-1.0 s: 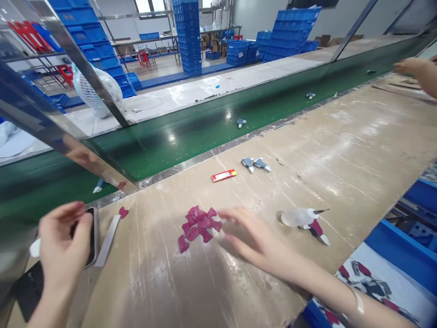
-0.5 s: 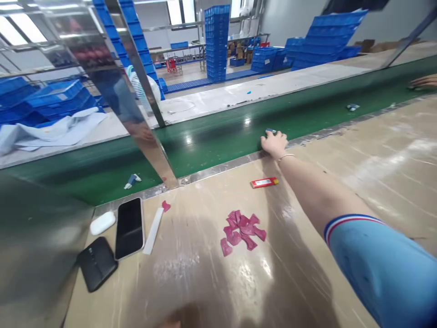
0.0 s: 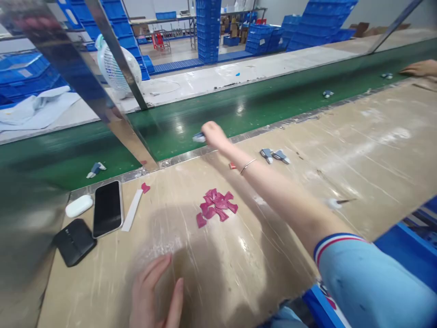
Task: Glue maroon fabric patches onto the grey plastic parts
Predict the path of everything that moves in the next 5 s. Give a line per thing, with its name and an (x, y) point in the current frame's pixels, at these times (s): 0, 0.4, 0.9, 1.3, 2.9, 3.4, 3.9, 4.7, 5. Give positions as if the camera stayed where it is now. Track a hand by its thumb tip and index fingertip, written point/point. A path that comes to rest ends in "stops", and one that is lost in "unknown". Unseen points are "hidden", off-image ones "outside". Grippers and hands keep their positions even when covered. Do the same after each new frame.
grey plastic part: (200, 138) outside (236, 314) (211, 288) (211, 282) (211, 282) (211, 284) (208, 290) (206, 295)
translucent glue bottle: (333, 203) (333, 203) (327, 207) (261, 259) hidden hidden hidden (298, 213) (298, 213)
left hand: (169, 275)/(164, 258) (225, 312)/(205, 278) (219, 285)/(198, 258) (221, 283)/(202, 252) (222, 295)/(208, 255) (221, 290)/(208, 253) (220, 292)/(208, 255) stops
right hand: (198, 129)/(198, 134) (216, 322)/(201, 268) (321, 199)/(308, 207) (261, 261)/(247, 250) unknown

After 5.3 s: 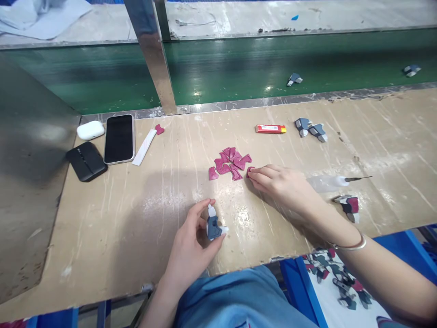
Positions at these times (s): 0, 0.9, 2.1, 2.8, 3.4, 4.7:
grey plastic part: (214, 227) (213, 223) (211, 226) (211, 223) (222, 222) (230, 239)
maroon patch: (251, 171) (216, 224) (209, 227) (209, 223) (220, 229) (228, 237)
left hand: (217, 231)/(210, 203) (216, 236)/(213, 202) (218, 232)/(208, 206) (217, 228)/(213, 206) (222, 233)/(219, 220) (241, 271)/(222, 216)
right hand: (252, 179)/(248, 178) (229, 240)/(216, 236) (220, 236)/(220, 226) (220, 233)/(228, 236) (230, 239)/(241, 218) (234, 246)/(226, 235)

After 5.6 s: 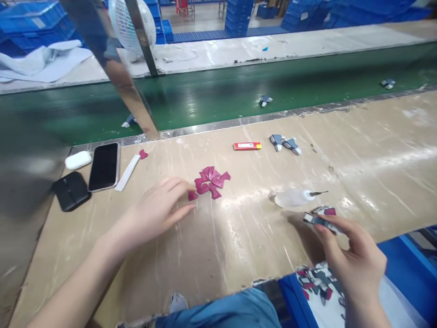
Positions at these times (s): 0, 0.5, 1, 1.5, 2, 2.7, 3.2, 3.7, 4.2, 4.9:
grey plastic part: (320, 221) (338, 216) (333, 211) stops
translucent glue bottle: (294, 198) (294, 198) (294, 198) (294, 198) (294, 198) (294, 198) (294, 198) (300, 196) (242, 231) (239, 237)
grey plastic part: (265, 100) (265, 100) (265, 100) (247, 102) (235, 152) (204, 279) (195, 254) (182, 253) (190, 245) (198, 243)
left hand: (195, 205)/(195, 198) (154, 227)/(158, 216) (145, 219)/(149, 218) (145, 212)/(148, 216) (204, 301)/(206, 247) (227, 292)/(213, 232) (202, 264)/(202, 234) (194, 256)/(197, 225) (198, 254)/(199, 228) (203, 257)/(202, 224)
right hand: (310, 223)/(313, 218) (328, 216)/(334, 216) (273, 119)/(266, 114) (247, 107)/(247, 109) unknown

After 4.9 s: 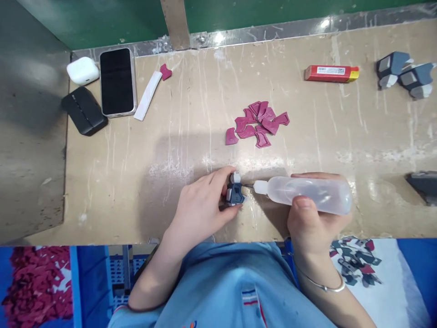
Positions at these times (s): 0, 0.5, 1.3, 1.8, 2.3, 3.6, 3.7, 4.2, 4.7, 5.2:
translucent glue bottle: (306, 194) (307, 207) (318, 217) (311, 205) (399, 156) (353, 130) stops
grey plastic part: (235, 191) (234, 192) (234, 191) (234, 191) (233, 196) (223, 190) (222, 190) (222, 190) (221, 193) (217, 200)
maroon patch: hidden hidden hidden hidden hidden (236, 192) (228, 191) (226, 190) (227, 193) (216, 200)
left hand: (231, 205)/(233, 174) (231, 204)/(233, 173) (229, 204)/(235, 174) (228, 203)/(235, 174) (228, 205)/(234, 179) (228, 201)/(218, 171) (227, 201)/(218, 170) (225, 202)/(218, 170) (225, 203)/(222, 172) (232, 208)/(210, 174)
right hand: (286, 194)/(293, 182) (286, 212)/(290, 188) (298, 219)/(301, 196) (288, 210)/(296, 187) (385, 155)/(326, 155) (253, 202)/(229, 194) (244, 204)/(224, 197) (240, 205)/(221, 198) (229, 201)/(219, 206) (231, 210)/(226, 204)

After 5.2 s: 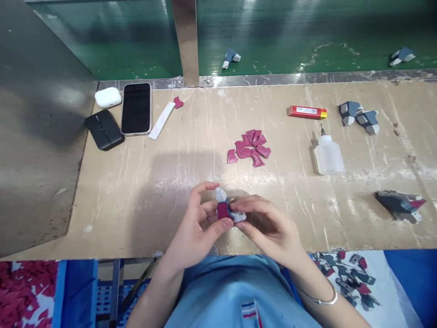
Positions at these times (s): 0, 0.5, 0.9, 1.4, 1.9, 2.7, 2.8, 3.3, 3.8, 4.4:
grey plastic part: (227, 209) (227, 209) (233, 208) (238, 208) (242, 210) (253, 222) (256, 222) (276, 223) (314, 209) (334, 203)
maroon patch: (223, 210) (223, 211) (230, 210) hidden hidden (248, 214) (251, 214) (281, 207) (315, 199) (338, 189)
grey plastic part: (401, 56) (401, 56) (401, 56) (401, 56) (401, 56) (401, 56) (401, 56) (401, 56) (401, 56) (260, 55)
left hand: (236, 218)/(216, 188) (241, 217)/(219, 189) (234, 211)/(228, 182) (236, 213)/(208, 189) (238, 216)/(223, 203) (238, 218)/(235, 205) (259, 246)/(245, 209) (268, 222)/(275, 219) (241, 147)/(240, 129) (263, 67)/(259, 55)
right hand: (236, 220)/(232, 214) (236, 221)/(235, 220) (239, 221)/(242, 203) (239, 215)/(245, 204) (244, 216)/(264, 209) (249, 234)/(244, 217) (254, 236)/(249, 218) (276, 236)/(275, 218) (316, 219)/(313, 208) (326, 201)/(332, 194)

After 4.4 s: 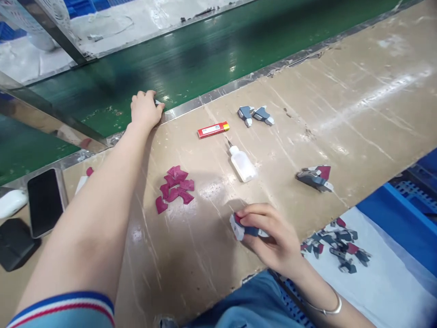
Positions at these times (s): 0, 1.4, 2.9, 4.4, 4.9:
translucent glue bottle: (242, 165) (243, 168) (206, 276) (203, 297) hidden
grey plastic part: (246, 229) (289, 198) stops
maroon patch: (238, 219) hidden (247, 231) stops
grey plastic part: (156, 102) (121, 307) (156, 284) stops
left hand: (168, 106)/(160, 98) (145, 278)/(131, 249) (183, 273)/(167, 244) (180, 278)/(168, 242) (183, 272)/(167, 244)
right hand: (242, 228)/(235, 226) (247, 156)/(228, 157) (195, 293)/(198, 250) (183, 317)/(190, 274) unknown

